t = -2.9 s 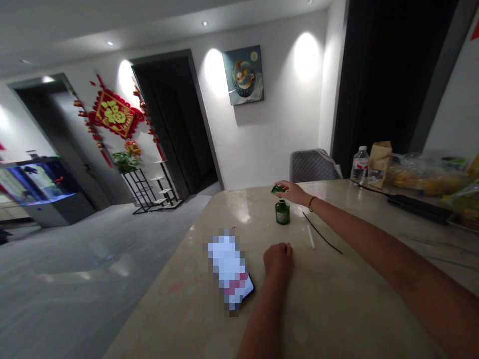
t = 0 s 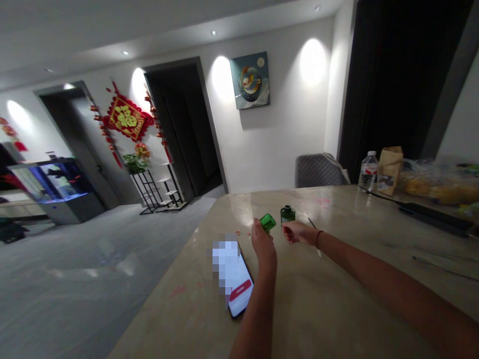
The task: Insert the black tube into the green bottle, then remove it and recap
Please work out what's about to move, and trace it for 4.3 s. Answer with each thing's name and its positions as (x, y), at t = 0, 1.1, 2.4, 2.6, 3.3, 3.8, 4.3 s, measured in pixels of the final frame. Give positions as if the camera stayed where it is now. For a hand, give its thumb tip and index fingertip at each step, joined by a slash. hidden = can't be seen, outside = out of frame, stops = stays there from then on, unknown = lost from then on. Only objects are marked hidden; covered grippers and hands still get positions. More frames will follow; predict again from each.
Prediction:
dark green bottle: (287, 215) (287, 215) (292, 227) (293, 231) (293, 231) (293, 234) (291, 240)
green bottle cap: hidden (189, 220) (282, 237) (285, 239) (292, 212) (291, 216) (290, 224)
right hand: (282, 226)/(283, 235) (241, 221)/(241, 219) (290, 236)/(292, 209) (293, 243)/(284, 221) (298, 216)/(287, 206) (287, 224)/(293, 216) (290, 234)/(289, 228)

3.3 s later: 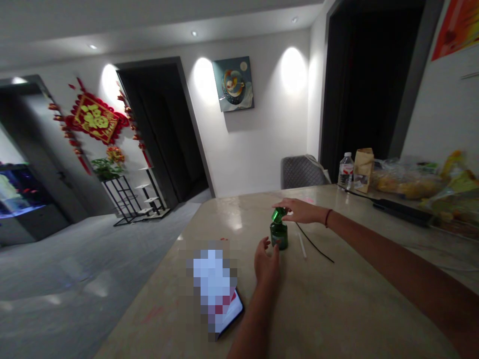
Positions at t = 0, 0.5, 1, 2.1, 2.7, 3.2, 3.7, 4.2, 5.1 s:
dark green bottle: (279, 235) (280, 238) (278, 244) (285, 246) (282, 232) stops
green bottle cap: (278, 215) (276, 220) (276, 228) (285, 231) (281, 216) stops
long thin black tube: (314, 245) (314, 245) (314, 245) (314, 245) (314, 245) (314, 245) (302, 229) (320, 250) (320, 250)
left hand: (276, 245)/(269, 238) (277, 249)/(269, 238) (286, 253)/(272, 236) (294, 259)/(281, 242) (286, 259)/(285, 253) (286, 259)/(286, 256) (286, 265)/(285, 265) (294, 276)/(289, 287) (292, 276)/(288, 286)
right hand: (284, 219)/(272, 209) (273, 228)/(279, 219) (276, 239)/(275, 233) (285, 239)/(276, 229) (279, 222)/(279, 208) (300, 241)/(301, 236) (300, 232)/(302, 237) (315, 261)/(325, 267) (315, 265)/(326, 272)

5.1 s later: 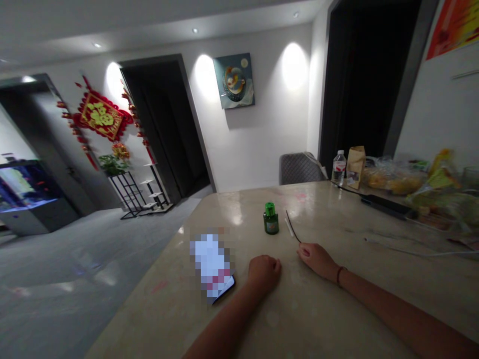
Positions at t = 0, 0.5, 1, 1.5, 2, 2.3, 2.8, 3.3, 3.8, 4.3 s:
dark green bottle: (271, 223) (271, 223) (271, 223) (271, 223) (273, 224) (276, 230) (282, 240) stops
green bottle cap: (269, 209) (269, 209) (269, 209) (269, 209) (272, 208) (276, 214) (279, 221) (280, 229) stops
left hand: (279, 260)/(276, 269) (279, 253)/(272, 269) (257, 237)/(263, 264) (266, 249)/(264, 244) (272, 252)/(257, 238) (273, 255)/(260, 238) (277, 251)/(268, 232) (294, 251)/(279, 235) stops
right hand: (301, 252)/(309, 258) (298, 245)/(311, 253) (305, 232)/(316, 257) (289, 221)/(291, 224) (268, 209)/(271, 204) (271, 216)/(278, 211) (271, 225)/(282, 215) (274, 235)/(282, 225) (271, 235)/(280, 233) (272, 231)/(278, 231)

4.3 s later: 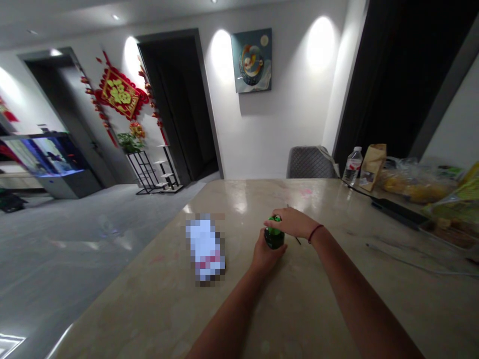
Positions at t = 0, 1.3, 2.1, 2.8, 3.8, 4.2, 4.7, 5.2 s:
right hand: (266, 223)/(273, 224) (277, 228)/(273, 213) (273, 225)/(275, 211) (273, 227)/(275, 216) (275, 228)/(279, 224) (278, 228)/(277, 224) (272, 224)/(277, 212) (277, 232)/(279, 224)

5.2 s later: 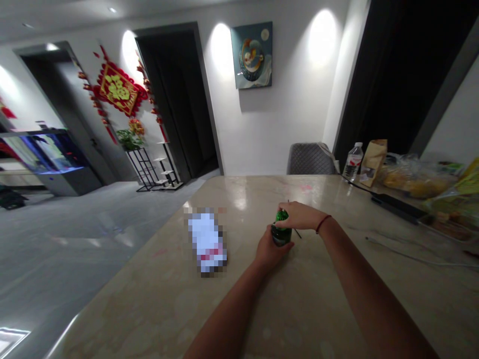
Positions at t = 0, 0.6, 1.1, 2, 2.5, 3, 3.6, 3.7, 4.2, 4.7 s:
dark green bottle: (281, 233) (282, 234) (282, 235) (282, 234) (282, 234) (282, 234) (271, 227) (267, 227) stops
green bottle cap: (282, 216) (279, 220) (277, 218) (297, 214) (305, 214) (315, 217) stops
long thin black tube: (297, 233) (297, 233) (297, 233) (297, 233) (297, 233) (297, 233) (287, 217) (287, 217) (287, 209) (292, 187)
left hand: (292, 244)/(280, 227) (293, 245)/(280, 229) (293, 245)/(280, 228) (293, 246)/(281, 229) (293, 246)/(281, 228) (294, 245)/(281, 229) (282, 238)/(269, 225) (277, 235)/(264, 223) (272, 235)/(257, 215) (277, 231)/(259, 219)
right hand: (277, 225)/(280, 218) (281, 229)/(275, 213) (279, 227)/(275, 208) (302, 218)/(302, 211) (307, 221)/(307, 213) (313, 210)/(328, 203) (298, 223)/(296, 223) (299, 223)/(297, 224) (296, 212)/(291, 213) (300, 184)/(297, 181)

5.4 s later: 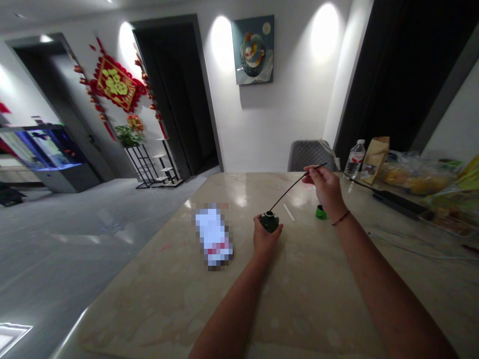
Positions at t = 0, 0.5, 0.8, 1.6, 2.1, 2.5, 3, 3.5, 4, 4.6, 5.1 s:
long thin black tube: (295, 184) (279, 196) (271, 193) (271, 193) (271, 193) (271, 193) (271, 193) (271, 193) (271, 193) (278, 191) (278, 189)
short white stick: (289, 212) (289, 212) (289, 212) (291, 205) (276, 199) (270, 210) (268, 213) hidden hidden hidden hidden
left hand: (282, 226)/(264, 216) (282, 226)/(264, 215) (282, 226)/(264, 215) (281, 226)/(264, 216) (281, 226)/(265, 215) (281, 226)/(265, 216) (281, 226)/(265, 216) (281, 226)/(264, 215) (282, 227)/(267, 215) (284, 230)/(276, 219) (277, 238)/(272, 223)
right hand: (311, 169)/(306, 170) (283, 187)/(278, 189) (283, 198)/(281, 200) (291, 194)/(291, 195) (278, 191)/(278, 190) (271, 208)/(272, 210) (270, 214)/(271, 215) (277, 210)/(275, 210) (271, 229)/(268, 216) (273, 227)/(273, 214) (275, 228)/(275, 212)

